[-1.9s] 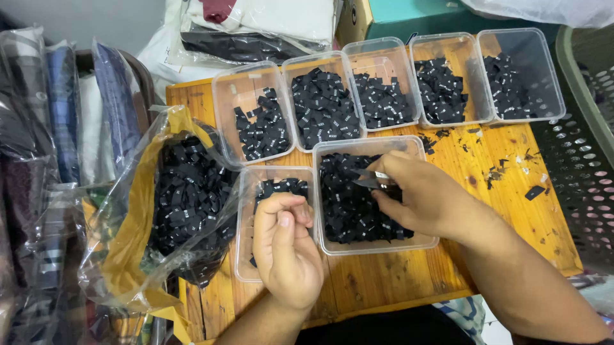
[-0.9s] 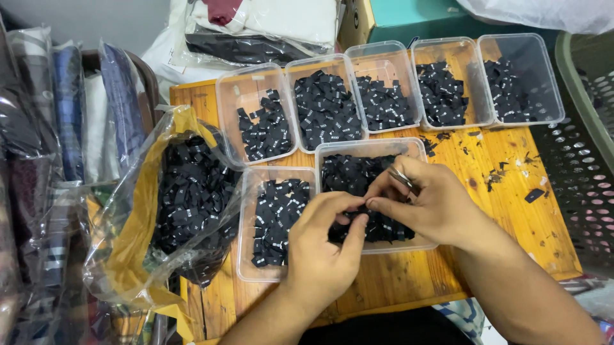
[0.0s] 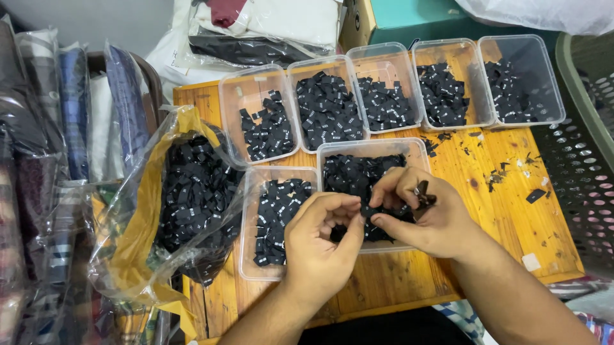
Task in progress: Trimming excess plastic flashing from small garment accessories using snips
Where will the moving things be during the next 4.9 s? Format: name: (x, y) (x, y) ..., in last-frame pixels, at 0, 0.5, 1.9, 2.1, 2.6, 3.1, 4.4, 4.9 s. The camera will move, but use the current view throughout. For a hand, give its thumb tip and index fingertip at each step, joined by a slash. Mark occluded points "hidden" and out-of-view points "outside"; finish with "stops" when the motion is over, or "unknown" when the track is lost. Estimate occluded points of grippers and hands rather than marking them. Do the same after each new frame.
black thread snips: (421, 198) (414, 186) (419, 202) (427, 197) (443, 185) (445, 181) (382, 203) (376, 212)
small black garment tag: (368, 211) (369, 204) (369, 215) (373, 217) (365, 214) (360, 210) (346, 204) (344, 206)
small black garment tag: hidden hidden hidden hidden (382, 211) (384, 208) (387, 273) (387, 273)
left hand: (360, 213)/(358, 203) (366, 219)/(364, 206) (366, 219)/(352, 199) (366, 219)/(353, 202) (363, 221)/(355, 208) (360, 220)/(353, 206) (341, 208)/(342, 206) (343, 211)/(343, 206)
right hand: (377, 217)/(414, 207) (377, 203)/(409, 202) (377, 220)/(412, 213) (380, 221)/(417, 213) (390, 215)/(427, 204) (392, 211)/(429, 202) (390, 209)/(377, 212) (375, 222)/(372, 207)

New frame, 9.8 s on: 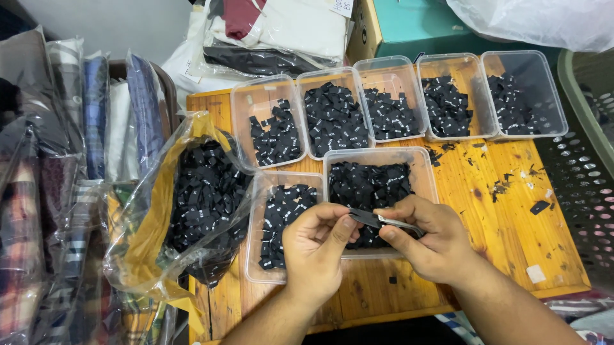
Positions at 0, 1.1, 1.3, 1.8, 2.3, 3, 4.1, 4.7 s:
black thread snips: (385, 220) (387, 221) (388, 221) (388, 222) (388, 221) (387, 221) (396, 194) (404, 201)
small black garment tag: (351, 212) (354, 213) (354, 214) (355, 214) (357, 215) (355, 214) (365, 213) (370, 224)
left hand: (350, 219)/(350, 215) (353, 219)/(353, 216) (353, 219)/(353, 216) (354, 220)/(354, 216) (357, 220)/(359, 219) (355, 222)/(355, 219) (359, 225)/(364, 207) (366, 226)/(368, 219)
right hand: (385, 231)/(382, 217) (387, 229)/(384, 216) (387, 230)/(385, 216) (390, 230)/(386, 216) (387, 231)/(385, 217) (387, 230)/(385, 216) (408, 206)/(398, 193) (408, 213)/(400, 195)

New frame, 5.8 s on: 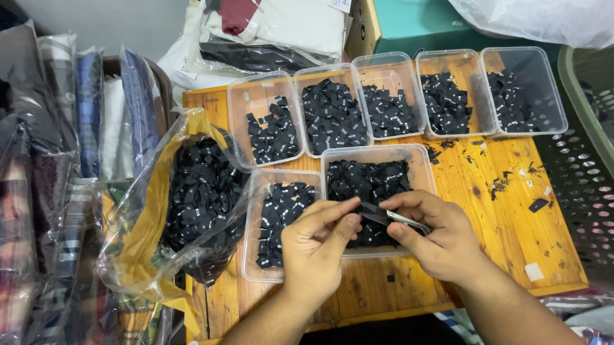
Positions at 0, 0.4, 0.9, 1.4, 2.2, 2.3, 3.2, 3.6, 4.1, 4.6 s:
small black garment tag: (357, 210) (352, 213) (355, 216) (356, 216) (361, 220) stops
left hand: (356, 218)/(357, 201) (350, 218)/(350, 215) (354, 222)/(354, 218) (355, 223)/(355, 219) (359, 225)/(359, 222) (360, 227)/(359, 223) (363, 226)/(362, 222) (361, 224)/(363, 221) (364, 228)/(363, 225) (367, 228)/(365, 227)
right hand: (390, 227)/(385, 209) (388, 233)/(388, 218) (388, 233)/(386, 219) (388, 233)/(387, 219) (391, 232)/(391, 223) (392, 234)/(392, 222) (392, 231)/(393, 222) (396, 230)/(398, 221) (393, 233)/(395, 223) (392, 232)/(394, 224)

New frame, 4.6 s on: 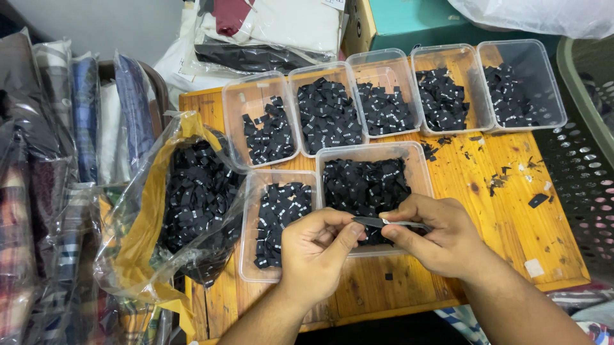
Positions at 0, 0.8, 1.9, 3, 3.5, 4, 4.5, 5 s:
black thread snips: (389, 222) (415, 202) (403, 214) (403, 219) (401, 219) (399, 226) (387, 171) (375, 198)
small black garment tag: (357, 219) (351, 218) (356, 225) (345, 216) (355, 217) (342, 213) (353, 167) (354, 179)
left hand: (360, 227)/(358, 226) (352, 222)/(353, 209) (353, 227)/(353, 226) (354, 224)/(338, 205) (353, 221)/(348, 217) (337, 215)/(336, 211) (350, 174)/(344, 165) (348, 183)/(338, 178)
right hand: (386, 230)/(389, 222) (415, 211)/(416, 199) (404, 224)/(402, 207) (404, 226)/(399, 211) (404, 228)/(396, 212) (401, 235)/(392, 215) (399, 187)/(384, 170) (381, 209)/(370, 201)

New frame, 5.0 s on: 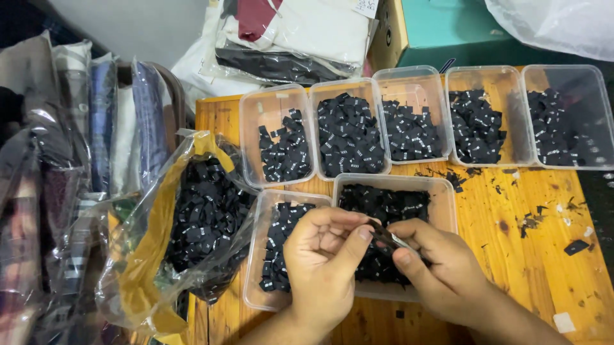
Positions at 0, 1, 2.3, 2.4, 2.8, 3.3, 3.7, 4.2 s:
black thread snips: (393, 240) (391, 254) (391, 256) (391, 256) (390, 256) (391, 255) (396, 252) (392, 249)
small black garment tag: (372, 225) (381, 249) (377, 252) (378, 252) (377, 253) (377, 251) (382, 252) (378, 248)
left hand: (366, 229)/(356, 221) (375, 255)/(360, 253) (373, 258)/(357, 253) (375, 260)/(356, 254) (373, 260)/(355, 253) (373, 257)/(355, 250) stops
right hand: (398, 254)/(387, 240) (401, 272)/(390, 271) (398, 273)/(386, 264) (397, 274)/(386, 263) (397, 275)/(387, 264) (398, 271)/(393, 263) (405, 268)/(393, 262) (398, 266)/(391, 259)

